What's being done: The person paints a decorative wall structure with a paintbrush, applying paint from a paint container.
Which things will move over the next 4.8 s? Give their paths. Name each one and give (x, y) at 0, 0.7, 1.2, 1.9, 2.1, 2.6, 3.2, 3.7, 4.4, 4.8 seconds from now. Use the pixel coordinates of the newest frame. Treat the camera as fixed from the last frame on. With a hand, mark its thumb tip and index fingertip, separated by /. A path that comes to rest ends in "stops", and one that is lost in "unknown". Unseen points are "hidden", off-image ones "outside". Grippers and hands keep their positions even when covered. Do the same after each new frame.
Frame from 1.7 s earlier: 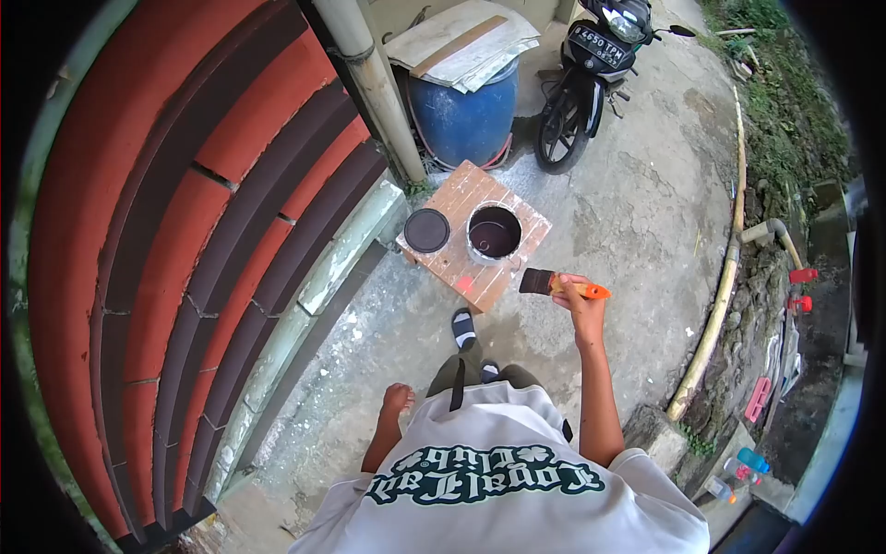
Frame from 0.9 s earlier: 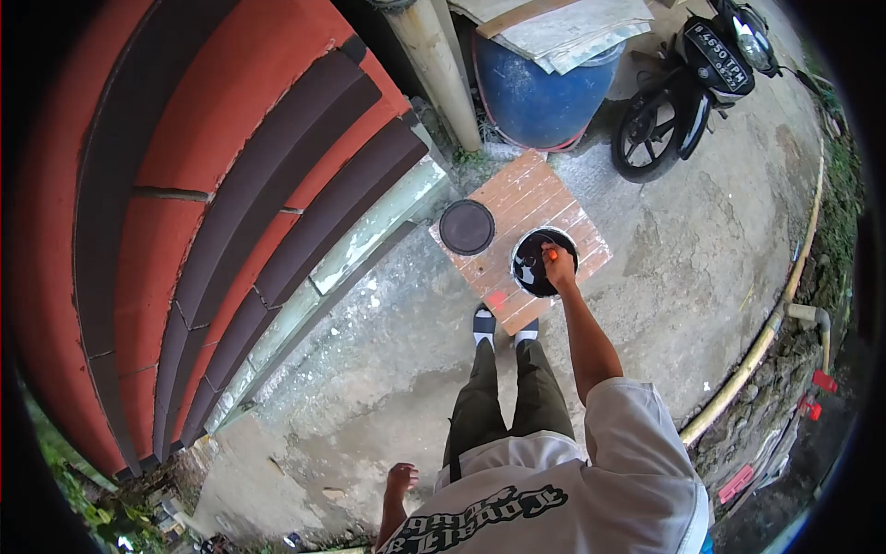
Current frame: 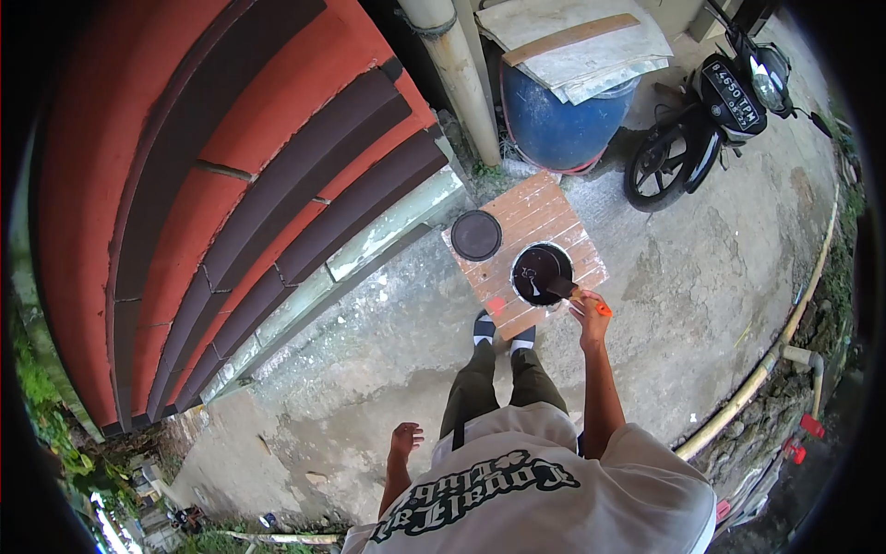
paintbrush with orange handle: (579, 296) (551, 265) (296, 372) (202, 461) (187, 458) (157, 436) (134, 431) (132, 431) (134, 430) (130, 419)
left hand: (412, 425)/(418, 425) (408, 435)/(414, 433) (417, 480)/(422, 474) (377, 501)/(379, 497) (365, 502)/(367, 498) (316, 503)/(318, 500) (284, 487)/(287, 484) (243, 471)/(246, 469) (239, 458)/(243, 456) (237, 454)/(241, 451)
right hand: (585, 296)/(584, 292) (571, 252)/(555, 254) (297, 373)/(290, 357) (201, 463)/(196, 454) (186, 460)/(182, 451) (155, 438)/(150, 428) (132, 432)/(126, 424) (131, 431)/(126, 426) (134, 429)/(128, 427) (131, 418)/(124, 417)

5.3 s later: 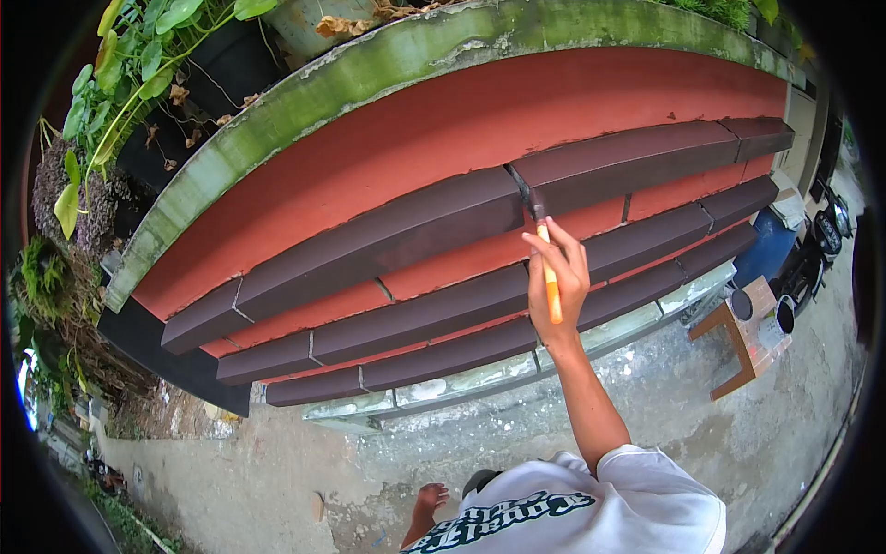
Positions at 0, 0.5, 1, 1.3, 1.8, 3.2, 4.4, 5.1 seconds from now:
paintbrush with orange handle: (545, 255) (490, 266) (414, 290) (468, 272) (339, 316) (410, 289) (528, 270) (473, 269)
left hand: (439, 485)/(444, 483) (436, 488)/(444, 487) (423, 502)/(428, 500) (408, 499)/(414, 498) (383, 508)/(388, 507) (402, 501)/(409, 501) (435, 495)/(442, 494) (417, 509)/(424, 507)
right hand: (532, 253)/(524, 235) (478, 261)/(471, 246) (408, 292)/(395, 280) (462, 266)/(450, 253) (334, 315)/(323, 305) (398, 291)/(397, 277) (518, 271)/(513, 261) (462, 267)/(461, 257)

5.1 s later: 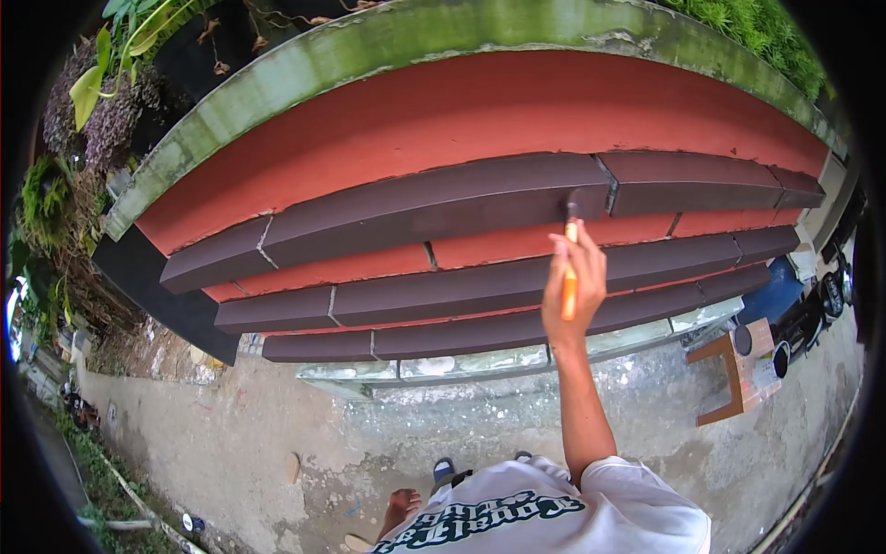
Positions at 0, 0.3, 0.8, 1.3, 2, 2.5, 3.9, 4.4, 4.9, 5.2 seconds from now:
paintbrush with orange handle: (570, 251) (401, 272) (397, 273) (417, 268) (455, 283) (363, 294) (511, 255) (618, 258) (353, 293) (336, 289)
left hand: (411, 488)/(418, 488) (387, 481)/(393, 479) (367, 479)/(373, 479) (357, 477)/(362, 478) (355, 479)/(360, 480) (361, 478)/(367, 479) (391, 483)/(398, 482) (381, 478)/(388, 478) (344, 480)/(351, 480) (341, 482)/(347, 482)
right hand: (561, 246)/(558, 236) (396, 275)/(392, 266) (388, 267)/(389, 256) (406, 261)/(409, 251) (447, 274)/(453, 263) (356, 296)/(355, 287) (498, 247)/(500, 237) (614, 252)/(612, 240) (346, 299)/(341, 289) (331, 293)/(323, 283)

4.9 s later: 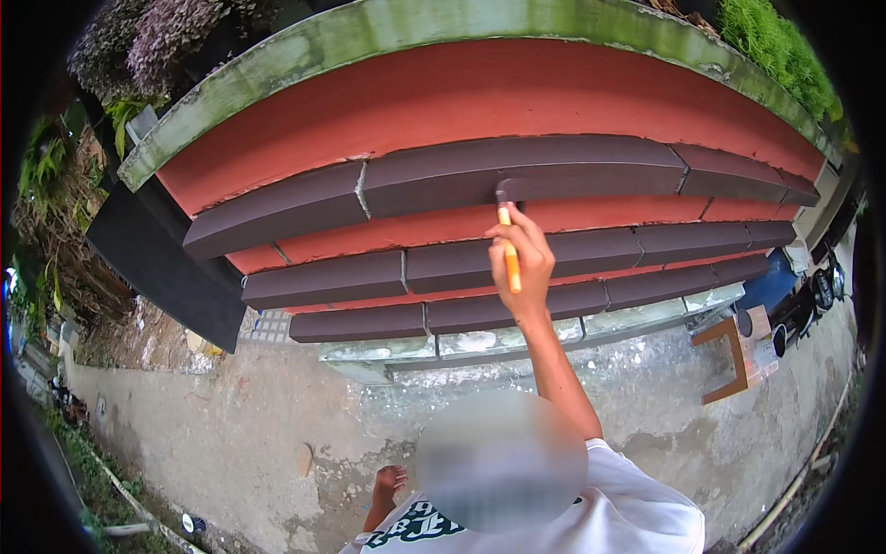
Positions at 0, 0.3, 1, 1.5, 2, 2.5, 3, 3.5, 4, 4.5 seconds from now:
paintbrush with orange handle: (508, 235) (495, 230) (441, 227) (341, 247) (364, 234) (375, 233) (396, 235) (451, 246) (459, 247) (418, 258)
left hand: (395, 466)/(401, 465) (389, 469)/(394, 469) (361, 470)/(367, 469) (355, 473)/(362, 473) (356, 474)/(362, 474) (353, 470)/(360, 470) (353, 464)/(360, 464) (363, 471)/(369, 470) (372, 466)/(379, 465) (390, 464)/(396, 464)
right hand: (498, 242)/(495, 231) (486, 234)/(477, 223) (437, 230)/(423, 218) (338, 254)/(327, 244) (363, 233)/(352, 223) (369, 235)/(359, 225) (386, 234)/(376, 222) (440, 246)/(433, 232) (452, 251)/(444, 238) (411, 267)/(401, 255)

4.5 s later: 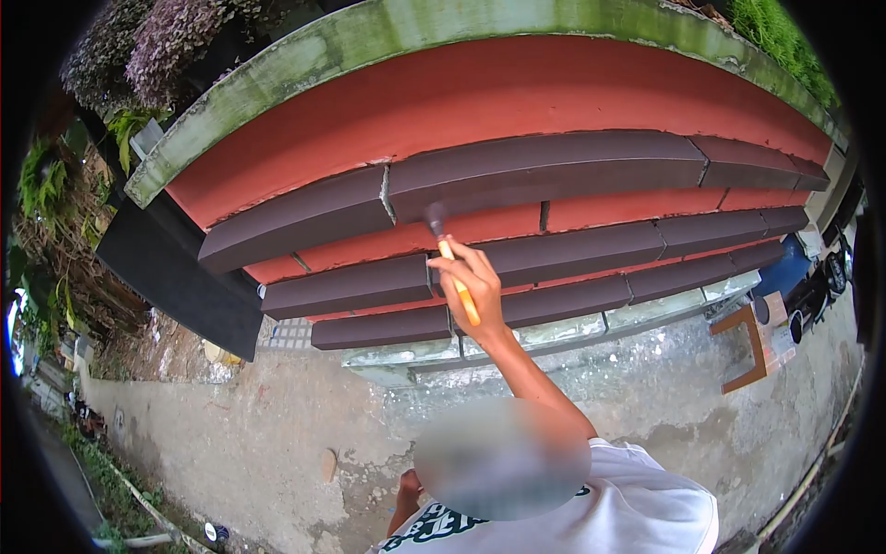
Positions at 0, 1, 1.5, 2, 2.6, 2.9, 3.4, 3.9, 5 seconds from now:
paintbrush with orange handle: (451, 265) (501, 237) (512, 232) (470, 252) (439, 250) (544, 231) (467, 240) (667, 208) (661, 214)
left hand: (419, 469)/(425, 467) (443, 477)/(449, 475) (422, 470)/(428, 469) (412, 481)/(418, 481) (392, 465)/(398, 465) (399, 471)/(405, 471) (409, 468)/(414, 467) (435, 455)/(441, 455) (489, 451)/(494, 452)
right hand: (445, 274)/(434, 262) (493, 246)/(484, 233) (504, 235)/(497, 219) (467, 257)/(456, 244) (434, 254)/(422, 243) (534, 227)/(527, 217) (459, 241)/(447, 231) (658, 207)/(655, 201) (654, 217)/(653, 209)

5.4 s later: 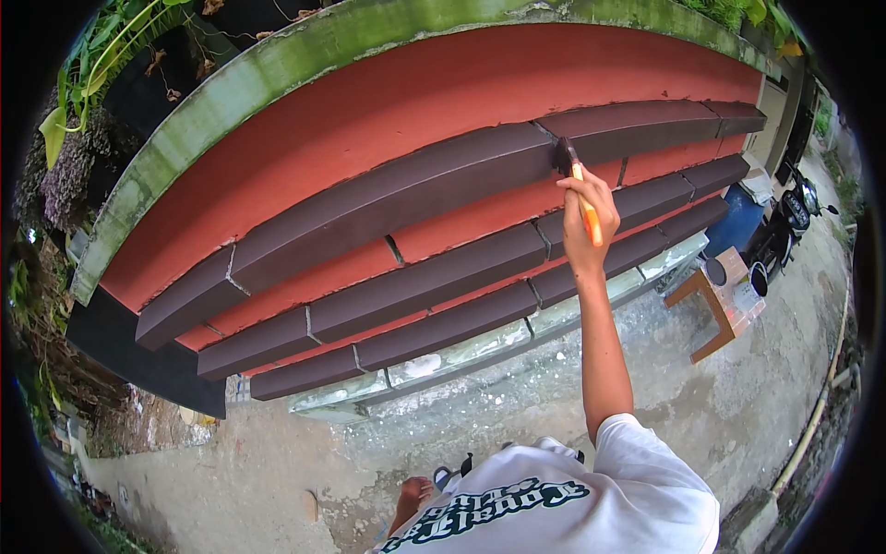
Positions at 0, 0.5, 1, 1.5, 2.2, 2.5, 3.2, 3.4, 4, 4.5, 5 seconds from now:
paintbrush with orange handle: (581, 190) (536, 222) (459, 233) (297, 312) (277, 303) (233, 329) (233, 337) (258, 327) (235, 342) (454, 239) (325, 294)
left hand: (420, 477)/(427, 477) (419, 478)/(426, 478) (405, 485)/(410, 484) (396, 515)/(394, 515) (353, 490)/(358, 490) (360, 506)/(366, 506) (351, 509)/(358, 507) (359, 519)/(364, 517) (350, 502)/(356, 502) (382, 504)/(384, 502) (402, 485)/(408, 484)
right hand: (572, 186)/(565, 180) (528, 223)/(520, 213) (452, 236)/(446, 221) (296, 321)/(286, 313) (276, 310)/(266, 301) (233, 335)/(225, 329) (233, 345)/(226, 343) (258, 334)/(251, 331) (234, 348)/(224, 339) (441, 238)/(431, 220) (328, 305)/(314, 296)

